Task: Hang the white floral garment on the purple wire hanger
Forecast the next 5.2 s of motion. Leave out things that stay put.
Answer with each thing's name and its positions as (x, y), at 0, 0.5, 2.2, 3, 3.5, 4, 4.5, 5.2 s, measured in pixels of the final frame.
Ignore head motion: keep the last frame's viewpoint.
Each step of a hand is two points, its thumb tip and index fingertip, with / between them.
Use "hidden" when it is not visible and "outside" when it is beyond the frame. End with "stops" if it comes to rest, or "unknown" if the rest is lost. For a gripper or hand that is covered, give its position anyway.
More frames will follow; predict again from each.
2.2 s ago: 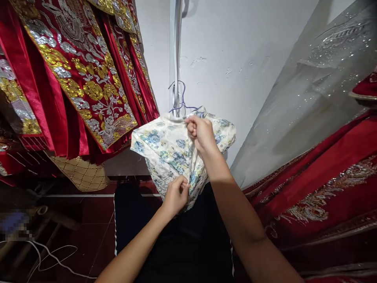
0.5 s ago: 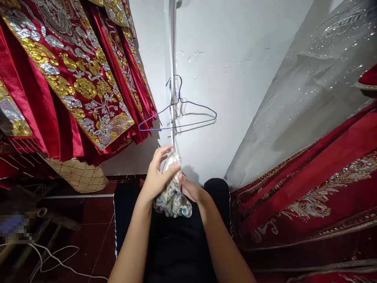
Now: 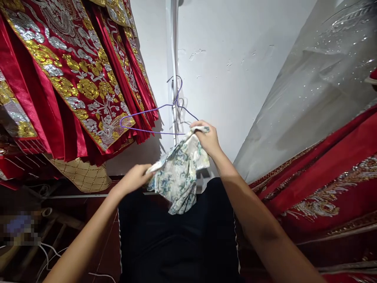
white floral garment: (180, 171) (179, 172) (180, 158) (161, 213) (167, 170) (190, 160) (181, 162) (177, 159)
purple wire hanger: (170, 119) (170, 119) (176, 112) (161, 139) (153, 136) (184, 117) (175, 121) (175, 120)
left hand: (159, 175)/(158, 179) (140, 162)/(141, 165) (146, 117)/(145, 117) (176, 149)/(178, 154) (144, 118)/(138, 128) (172, 105)/(177, 101) (177, 167)/(180, 154) (177, 158)/(177, 151)
right hand: (193, 133)/(188, 131) (197, 135)/(196, 138) (226, 130)/(220, 131) (202, 194)/(184, 179) (195, 125)/(199, 136) (235, 103)/(229, 113) (215, 117)/(214, 120) (198, 112)/(194, 102)

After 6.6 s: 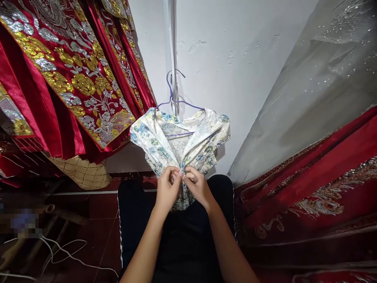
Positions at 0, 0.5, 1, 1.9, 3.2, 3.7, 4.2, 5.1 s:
white floral garment: (180, 153) (179, 154) (180, 154) (180, 153) (188, 157) (178, 159) (172, 172) (158, 192)
purple wire hanger: (176, 118) (176, 118) (176, 118) (176, 118) (176, 118) (176, 118) (188, 106) (177, 114)
left hand: (182, 174)/(180, 174) (180, 173)/(180, 181) (175, 129)/(177, 134) (179, 109)/(180, 115) (167, 120)/(156, 112) (162, 124)/(158, 122) (160, 127)/(155, 123) (201, 212)/(205, 192)
right hand: (182, 176)/(183, 175) (181, 179)/(183, 182) (185, 178)/(189, 181) (187, 167)/(186, 169) (241, 135)/(243, 140) (204, 149)/(201, 142) (187, 159)/(188, 158) unknown

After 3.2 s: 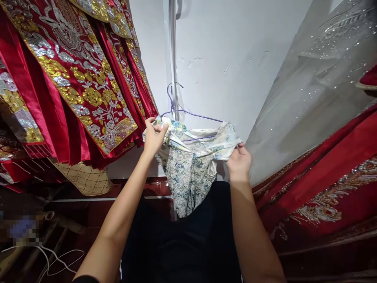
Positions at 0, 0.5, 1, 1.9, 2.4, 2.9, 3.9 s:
white floral garment: (188, 164) (178, 165) (173, 178) (159, 197) (179, 200) (193, 203) (177, 183)
purple wire hanger: (181, 126) (181, 126) (188, 115) (177, 123) stops
left hand: (168, 127)/(158, 120) (163, 131)/(159, 129) (161, 134)/(156, 130) (200, 216)/(204, 197) (185, 171)/(203, 189) (175, 182)/(169, 188) (153, 187)/(146, 192)
right hand: (239, 142)/(241, 147) (203, 155)/(201, 149) (187, 165)/(188, 164) unknown

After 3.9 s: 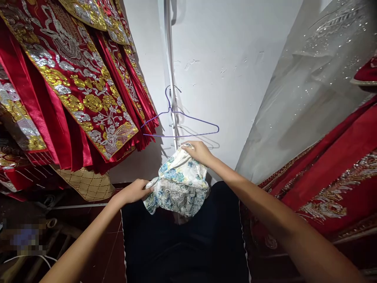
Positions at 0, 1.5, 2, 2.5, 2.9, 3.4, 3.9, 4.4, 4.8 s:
white floral garment: (180, 185) (183, 166) (190, 161) (181, 162) (182, 151) (151, 211) (168, 172) (176, 163) (175, 164)
purple wire hanger: (176, 124) (182, 121) (175, 118) (171, 119) (154, 114) (144, 152) (180, 140) (177, 126) (180, 127)
left hand: (155, 189)/(149, 195) (148, 130)/(152, 126) (143, 129)/(145, 132) (149, 121)/(142, 132) (151, 120)/(144, 126) (157, 115)/(170, 131) (137, 141)/(149, 148) (154, 159)/(151, 155) (157, 178)/(157, 176)
right hand: (182, 148)/(181, 145) (213, 137)/(222, 113) (223, 119)/(220, 125) (220, 130)/(209, 128) (224, 101)/(198, 105) (180, 164)/(177, 133) (206, 155)/(207, 131) (207, 137)/(200, 113) (195, 158)/(194, 156)

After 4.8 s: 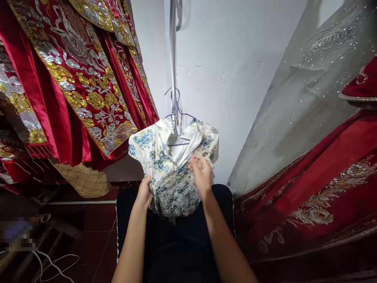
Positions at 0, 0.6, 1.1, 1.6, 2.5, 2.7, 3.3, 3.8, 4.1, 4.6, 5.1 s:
white floral garment: (174, 165) (175, 168) (174, 169) (169, 169) (182, 162) (181, 162) (175, 164) (173, 164) (173, 161) stops
left hand: (155, 178)/(156, 176) (160, 181)/(163, 175) (161, 182)/(164, 176) (146, 180)/(144, 178) (184, 183)/(184, 185) (184, 184)/(183, 185) (181, 185)/(180, 188) (182, 186)/(179, 189) (183, 189)/(181, 191) (186, 193)/(183, 196) (185, 179)/(185, 180)
right hand: (194, 160)/(192, 159) (185, 172)/(184, 177) (181, 175)/(182, 177) (186, 173)/(184, 175) (183, 174)/(182, 175) (183, 170)/(183, 172) (178, 158)/(176, 159) (177, 149)/(176, 150) (180, 140)/(178, 141) (184, 127)/(184, 127) (188, 123)/(186, 124)

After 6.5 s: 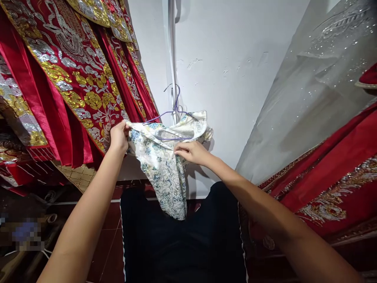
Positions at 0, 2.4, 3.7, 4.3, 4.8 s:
white floral garment: (168, 159) (175, 192) (184, 174) (182, 174) (176, 175)
purple wire hanger: (176, 126) (176, 126) (176, 126) (193, 124) (184, 126)
left hand: (127, 120)/(127, 126) (162, 181)/(151, 187) (158, 163)/(154, 167) (154, 133)/(156, 137) (155, 125)/(160, 122)
right hand: (176, 153)/(175, 155) (195, 158)/(187, 169) (212, 141)/(211, 144) (206, 146)/(204, 149) (208, 151)/(204, 128)

